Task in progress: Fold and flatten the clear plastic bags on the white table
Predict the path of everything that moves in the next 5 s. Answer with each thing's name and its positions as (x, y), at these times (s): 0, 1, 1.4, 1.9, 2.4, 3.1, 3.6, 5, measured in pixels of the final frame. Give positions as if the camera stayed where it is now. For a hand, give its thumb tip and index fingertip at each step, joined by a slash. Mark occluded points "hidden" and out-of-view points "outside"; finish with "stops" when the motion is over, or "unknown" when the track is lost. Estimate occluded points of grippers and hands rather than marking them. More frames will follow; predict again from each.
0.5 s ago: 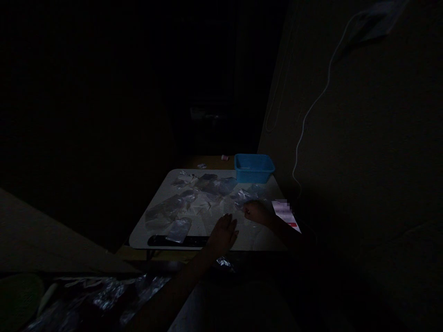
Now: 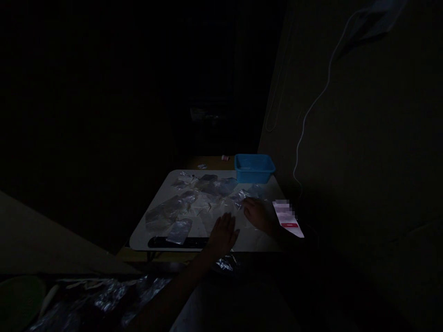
left hand: (239, 232)/(236, 218) (239, 231)/(234, 215) (239, 224)/(234, 209) (243, 246)/(244, 230) (259, 266)/(255, 239) (251, 258)/(254, 242) (250, 252)/(250, 245) (237, 231)/(237, 223)
right hand: (245, 209)/(239, 203) (249, 204)/(245, 196) (263, 223)/(261, 219) (259, 216)/(259, 218) (258, 214)/(253, 207) (247, 213)/(244, 206) (241, 215)/(237, 211) (249, 240)/(246, 230)

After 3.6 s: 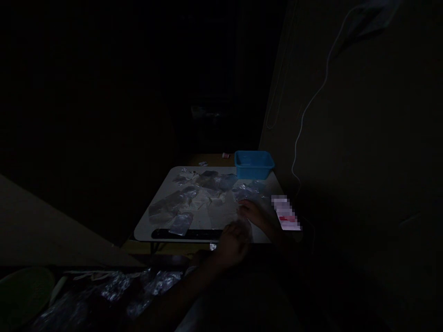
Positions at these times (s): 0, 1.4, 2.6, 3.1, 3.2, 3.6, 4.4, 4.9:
left hand: (248, 243)/(249, 237) (236, 224)/(237, 217) (237, 217)/(238, 213) stops
right hand: (240, 209)/(237, 205) (248, 233)/(245, 223) (255, 221)/(241, 214) (258, 227)/(244, 225) (258, 229)/(245, 227) (257, 236)/(247, 235) (250, 242)/(251, 246) (256, 233)/(246, 224)

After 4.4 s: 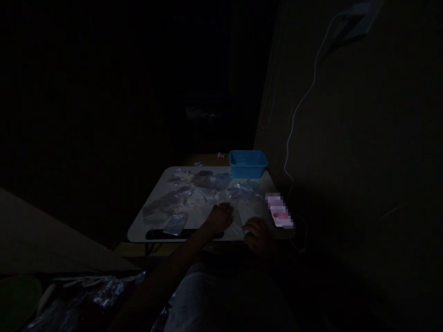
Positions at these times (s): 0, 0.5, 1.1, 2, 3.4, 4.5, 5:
large clear plastic bag: (235, 224) (235, 224) (235, 223) (224, 220) stops
left hand: (232, 217)/(233, 210) (233, 217)/(233, 209) (232, 217)/(233, 208) (207, 214)/(209, 209) (224, 222)/(224, 212) (211, 218)/(213, 209) (212, 224)/(210, 214)
right hand: (245, 240)/(246, 243) (250, 231)/(241, 222) (252, 251)/(243, 247) (238, 220)/(229, 213) (228, 207)/(218, 205) (227, 205)/(224, 205) (228, 203)/(224, 200)

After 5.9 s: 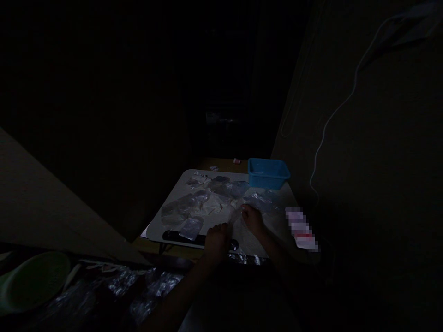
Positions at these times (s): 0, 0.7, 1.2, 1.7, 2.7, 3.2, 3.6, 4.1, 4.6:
left hand: (225, 235)/(227, 229) (229, 241)/(230, 228) (222, 242)/(228, 225) (228, 235)/(225, 225) (225, 238)/(223, 231) (223, 251)/(224, 243) (224, 259)/(230, 246) (227, 253)/(237, 244) (212, 231)/(220, 225)
right hand: (244, 212)/(240, 206) (244, 211)/(241, 205) (246, 210)/(241, 204) (245, 210)/(241, 205) (245, 214)/(242, 215) (240, 211)/(240, 212) (241, 210)/(238, 207) (238, 219)/(235, 217) (239, 219)/(236, 212)

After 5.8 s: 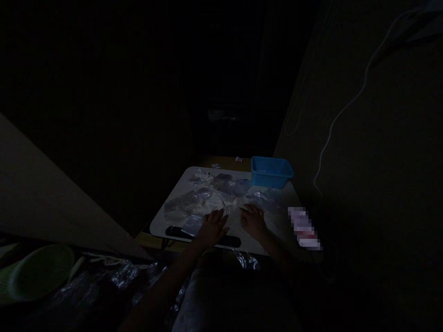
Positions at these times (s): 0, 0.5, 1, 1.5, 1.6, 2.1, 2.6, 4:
left hand: (227, 229)/(229, 216) (229, 239)/(227, 216) (226, 255)/(231, 233) (218, 249)/(219, 258) (221, 253)/(222, 266) (222, 261)/(224, 266) (230, 227)/(234, 216) (230, 211)/(232, 207)
right hand: (242, 217)/(239, 209) (243, 216)/(239, 209) (242, 216)/(239, 209) (243, 216)/(239, 210) (243, 216)/(239, 209) (242, 216)/(239, 210) (242, 215)/(239, 207) (251, 208)/(243, 204)

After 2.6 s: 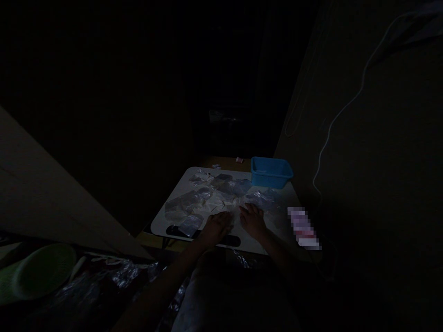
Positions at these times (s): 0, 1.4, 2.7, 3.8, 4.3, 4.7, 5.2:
large clear plastic bag: (238, 231) (242, 228) (243, 230) (243, 230) (244, 229) (248, 226) (247, 221)
left hand: (229, 227)/(234, 216) (230, 211)/(232, 207) (220, 220)/(230, 213) (226, 235)/(235, 225) (228, 239)/(233, 240) (229, 232)/(229, 233) (227, 221)/(225, 215)
right hand: (242, 215)/(239, 207) (251, 208)/(243, 204) (259, 227)/(248, 219) (260, 237)/(252, 231) (261, 241)/(254, 240) (260, 235)/(257, 241) (261, 229)/(260, 234)

